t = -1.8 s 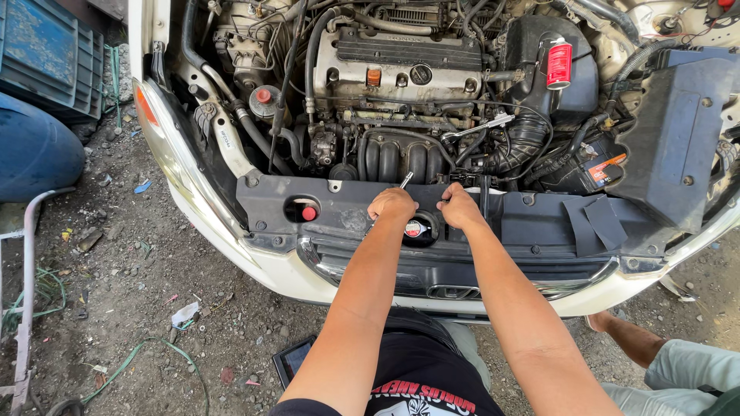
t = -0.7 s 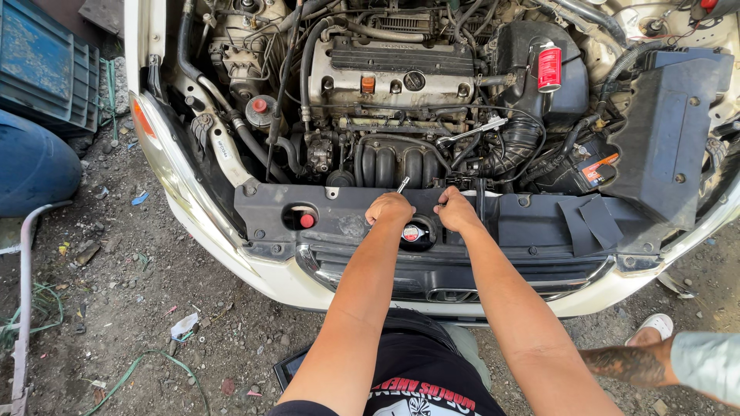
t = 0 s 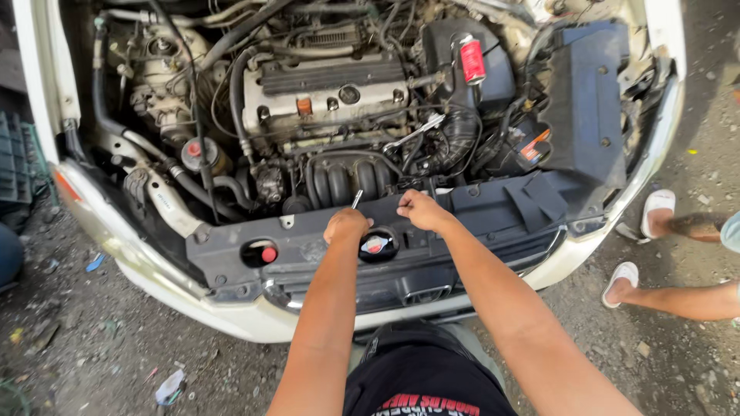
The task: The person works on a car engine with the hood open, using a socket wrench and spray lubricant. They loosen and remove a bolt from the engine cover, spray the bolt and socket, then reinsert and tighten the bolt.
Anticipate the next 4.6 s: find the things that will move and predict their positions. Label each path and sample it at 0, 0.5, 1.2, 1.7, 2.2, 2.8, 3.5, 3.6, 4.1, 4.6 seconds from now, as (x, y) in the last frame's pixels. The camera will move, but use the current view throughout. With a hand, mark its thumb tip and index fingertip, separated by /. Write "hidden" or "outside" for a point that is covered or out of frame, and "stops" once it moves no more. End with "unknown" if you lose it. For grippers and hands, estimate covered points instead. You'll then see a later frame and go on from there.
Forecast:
chrome socket wrench: (355, 202) (361, 197) (363, 193) (364, 192) (367, 198) (362, 207) (371, 210) (370, 210) (365, 209) (336, 201)
small dark bolt: (405, 206) (553, 131) hidden hidden hidden hidden hidden hidden hidden hidden
left hand: (372, 223)/(351, 225) (379, 217)/(358, 218) (381, 213)/(363, 222) (384, 213)/(363, 217) (386, 218)/(363, 224) (381, 227)/(353, 226) (386, 228)/(357, 226) (385, 228)/(356, 228) (380, 224)/(354, 223) (351, 201)/(329, 199)
right hand: (392, 209)/(396, 203) (543, 128)/(546, 122) (537, 123)/(535, 118) (505, 138)/(509, 125) (420, 214)/(444, 184) (409, 234)/(435, 202) stops

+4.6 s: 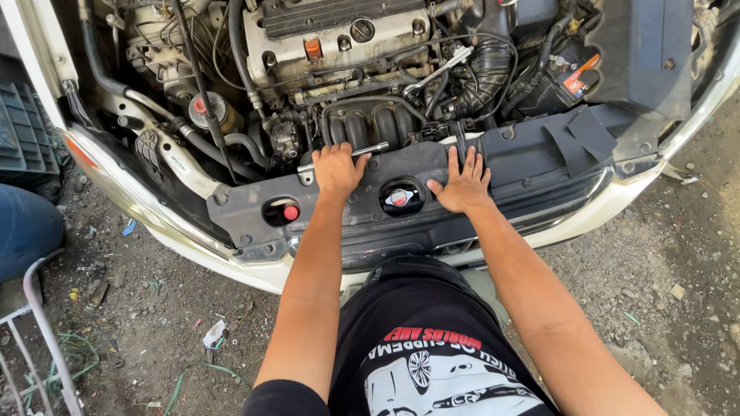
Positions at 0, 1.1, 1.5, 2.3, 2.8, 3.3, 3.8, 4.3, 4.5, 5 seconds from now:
chrome socket wrench: (356, 153) (353, 126) (354, 123) (354, 123) (353, 134) stops
left hand: (373, 151)/(349, 151) (362, 129)/(346, 134) (361, 125)/(346, 130) (360, 124)/(345, 129) (361, 137)/(344, 142) stops
right hand: (428, 180)/(455, 144) (426, 160)/(450, 128) (424, 151)/(448, 123) (406, 97)/(412, 86) (413, 111)/(417, 106) (410, 112)/(413, 108) (408, 113)/(411, 109) (412, 109)/(415, 106) stops

